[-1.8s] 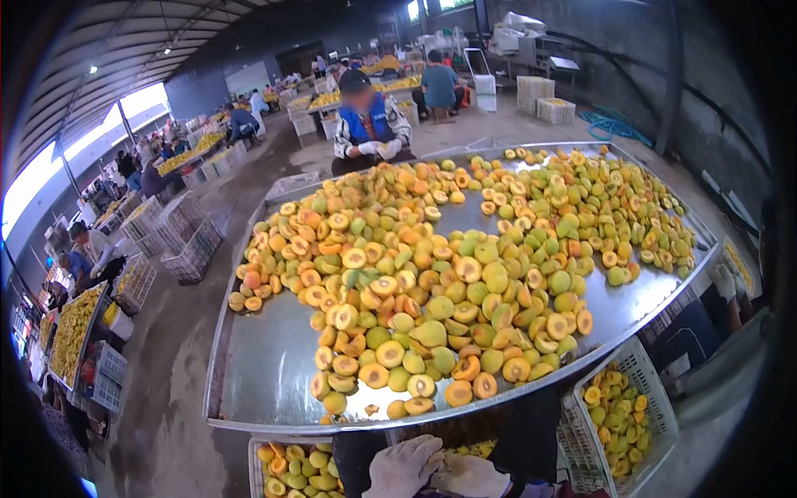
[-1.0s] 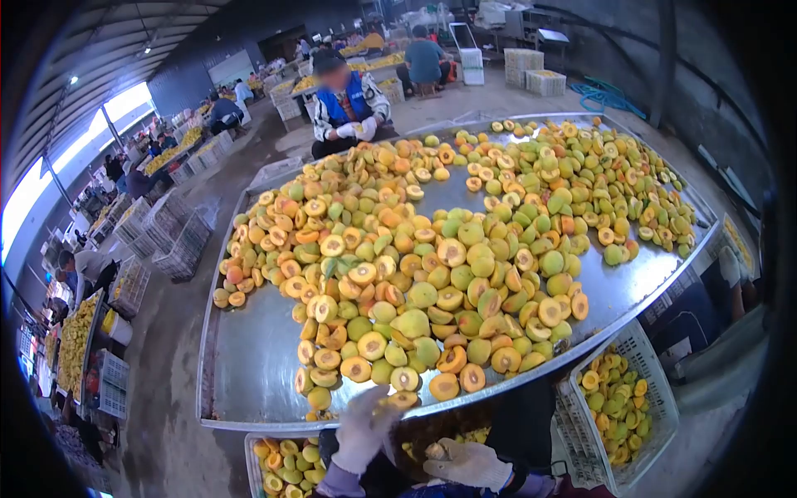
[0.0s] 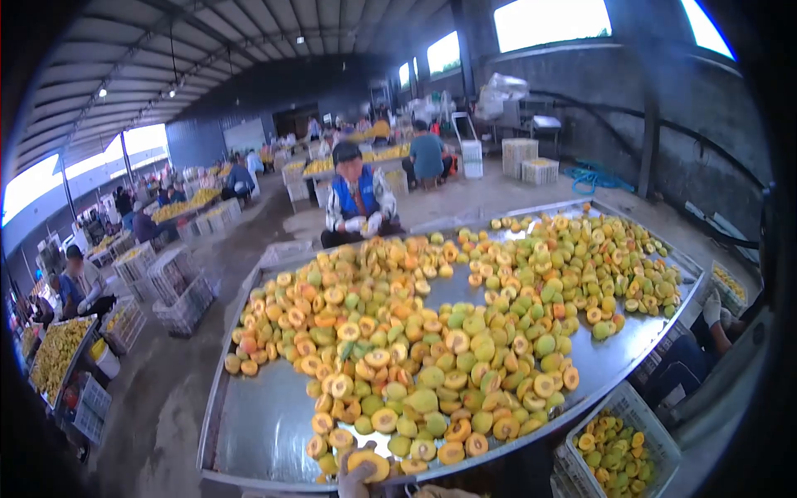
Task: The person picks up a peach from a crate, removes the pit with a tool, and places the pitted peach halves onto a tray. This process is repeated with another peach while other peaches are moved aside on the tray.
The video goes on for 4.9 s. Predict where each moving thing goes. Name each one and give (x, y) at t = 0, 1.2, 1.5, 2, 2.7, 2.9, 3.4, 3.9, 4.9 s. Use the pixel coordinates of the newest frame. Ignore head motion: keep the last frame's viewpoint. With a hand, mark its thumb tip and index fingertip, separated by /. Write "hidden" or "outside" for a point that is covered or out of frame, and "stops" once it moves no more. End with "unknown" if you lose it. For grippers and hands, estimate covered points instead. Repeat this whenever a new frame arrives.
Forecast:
metal pitting tool: (412, 491) (449, 474) outside outside outside outside outside outside outside
red-blushed peach half: (367, 466) (416, 488) (402, 487) (415, 490) (432, 486) (427, 487) (426, 496) (435, 493) outside
left hand: (354, 463)/(365, 456) (421, 496)/(415, 473) (403, 487)/(399, 471) (394, 494)/(401, 471) (439, 488)/(432, 469) (434, 487)/(432, 471) (432, 488)/(427, 479) (433, 483)/(431, 480) (439, 497)/(441, 488)
right hand: outside (432, 496)/(440, 489) outside outside outside outside outside outside outside

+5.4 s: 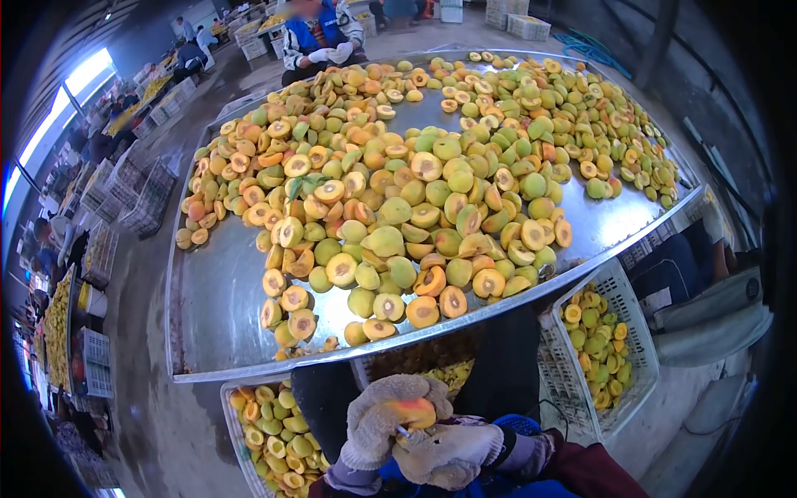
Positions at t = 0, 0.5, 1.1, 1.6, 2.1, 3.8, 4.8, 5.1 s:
metal pitting tool: (405, 433) (418, 398) (373, 405) (384, 392) (380, 390) hidden hidden hidden
red-blushed peach half: (408, 412) (277, 410) hidden hidden hidden hidden hidden hidden
pale yellow peach half: (301, 325) (301, 325) (301, 325) (324, 331) (358, 372) hidden hidden hidden
left hand: (390, 411)/(421, 383) (255, 401)/(272, 389) (261, 381)/(253, 372) (327, 331)/(323, 319) (319, 347)/(361, 342) (417, 382)/(413, 353) unknown
right hand: (414, 449)/(396, 449) (416, 429)/(425, 441) (367, 431)/(380, 438) (369, 418)/(380, 417) (372, 417)/(380, 401) (413, 434)/(419, 446) unknown

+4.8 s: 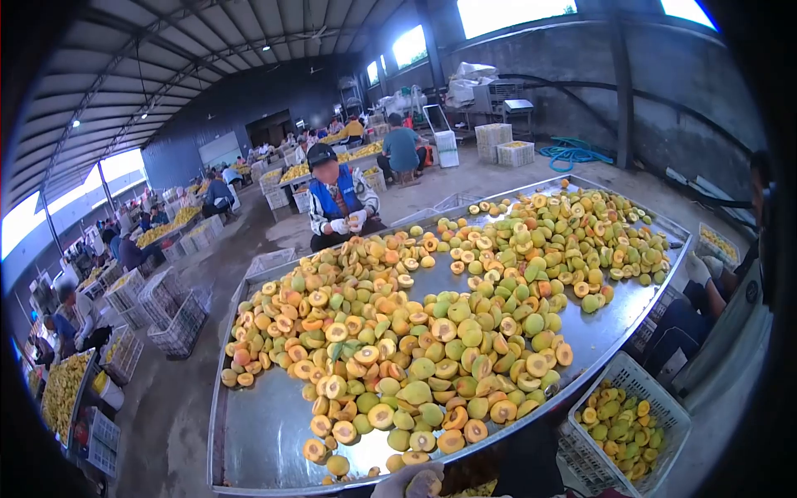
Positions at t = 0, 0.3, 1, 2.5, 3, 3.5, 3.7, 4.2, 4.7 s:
metal pitting tool: hidden hidden hidden (440, 496) (446, 492) (446, 496) (446, 497) outside outside
pale yellow peach half: hidden hidden hidden (447, 485) (454, 483) (453, 487) (430, 491) outside hidden

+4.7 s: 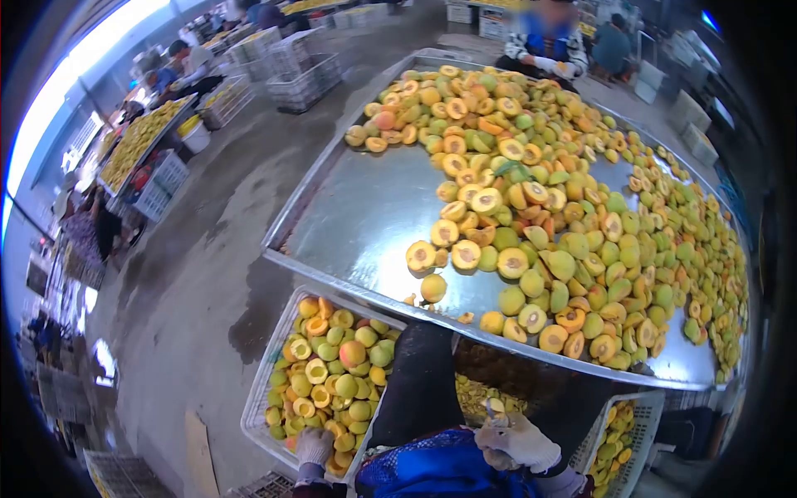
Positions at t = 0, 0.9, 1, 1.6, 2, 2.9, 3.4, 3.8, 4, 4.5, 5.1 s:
metal pitting tool: (493, 415) (517, 402) (521, 397) (533, 394) (546, 412) (557, 416) (564, 419) (565, 401) (535, 410) (504, 412) (487, 413)
small yellow peach half: (433, 288) (458, 280) (483, 301) (533, 378) (570, 380) (554, 400) (592, 402) (484, 364) (321, 370) hidden hidden
left hand: (330, 435)/(324, 432) (467, 287)/(459, 272) (486, 288)/(489, 285) (533, 348)/(542, 345) (575, 382)/(577, 357) (585, 399)/(589, 386) (600, 398)/(607, 386) (476, 329)/(489, 336) (319, 371)/(322, 372) (336, 424)/(320, 414) (470, 386)/(482, 357)
right hand: (479, 437)/(487, 447) (504, 418)/(511, 408) (505, 418)/(506, 407) (521, 417)/(523, 407) (529, 427)/(522, 439) (570, 433)/(555, 453) (570, 434)/(551, 454) (558, 438)/(547, 447) (521, 436)/(517, 437) (487, 442)/(487, 438) (472, 427)/(476, 424)

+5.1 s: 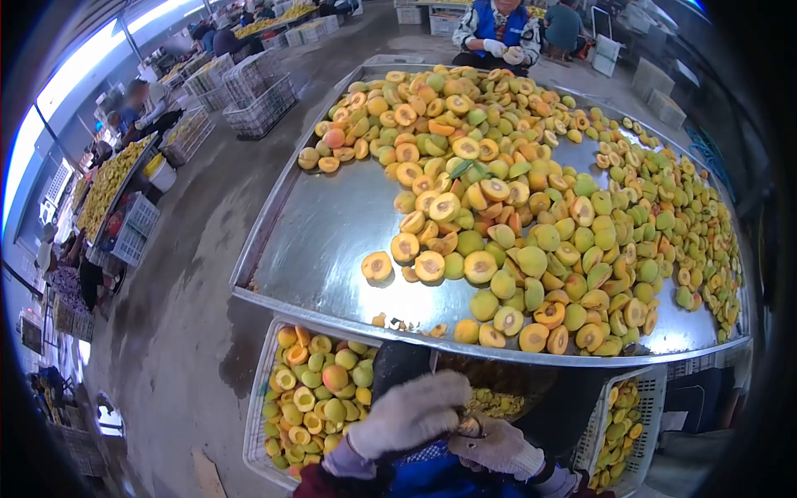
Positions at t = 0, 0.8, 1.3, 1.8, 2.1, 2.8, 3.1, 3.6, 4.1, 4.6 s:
metal pitting tool: (468, 427) (496, 399) (508, 401) (533, 417) (535, 425) (510, 427) (530, 407) (516, 403) (514, 393) (523, 403)
orange peach half: (376, 266) (461, 346) (509, 382) (547, 396) (566, 407) (470, 386) hidden hidden hidden hidden
orange peach half: (430, 265) (430, 265) (430, 265) (430, 265) (430, 265) (430, 265) (430, 265) (433, 262) (494, 351) (513, 384)
left hand: (443, 405)/(451, 375) (469, 340)/(470, 321) (500, 374)/(502, 347) (549, 384)/(538, 371) (557, 401)/(559, 380) (449, 353)/(476, 354) (312, 395)/(311, 396) (441, 263)/(419, 251) (495, 345)/(492, 328) (502, 365)/(513, 348)
right hand: (454, 444)/(460, 438) (483, 420)/(488, 407) (493, 425)/(498, 407) (523, 445)/(514, 457) (533, 446)/(515, 453) (519, 430)/(508, 446) (530, 435)/(521, 446) (507, 428)/(509, 440) (501, 415)/(501, 420) (511, 421)/(511, 427)

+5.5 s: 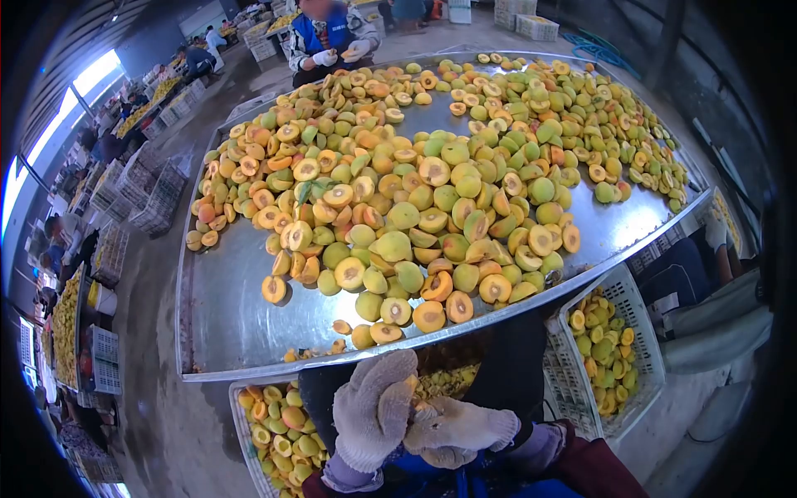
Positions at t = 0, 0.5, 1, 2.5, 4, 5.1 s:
metal pitting tool: (420, 408) (425, 411) (419, 412) (420, 393) (427, 382) (408, 400)
orange peach half: (410, 383) (425, 391) (420, 400) hidden hidden hidden
green-skinned peach half: (370, 306) (370, 306) (370, 306) (370, 306) (398, 375) (393, 384)
left hand: (405, 389)/(404, 363) (416, 389)/(418, 368) (391, 379)/(420, 374) (375, 321)/(360, 293) (387, 367)/(382, 332) (370, 394)/(379, 360)
right hand: (409, 435)/(419, 446) (427, 438)/(428, 449) (432, 438)/(419, 453) (409, 418)/(406, 415) (411, 405)/(411, 408) (392, 427)/(393, 427)

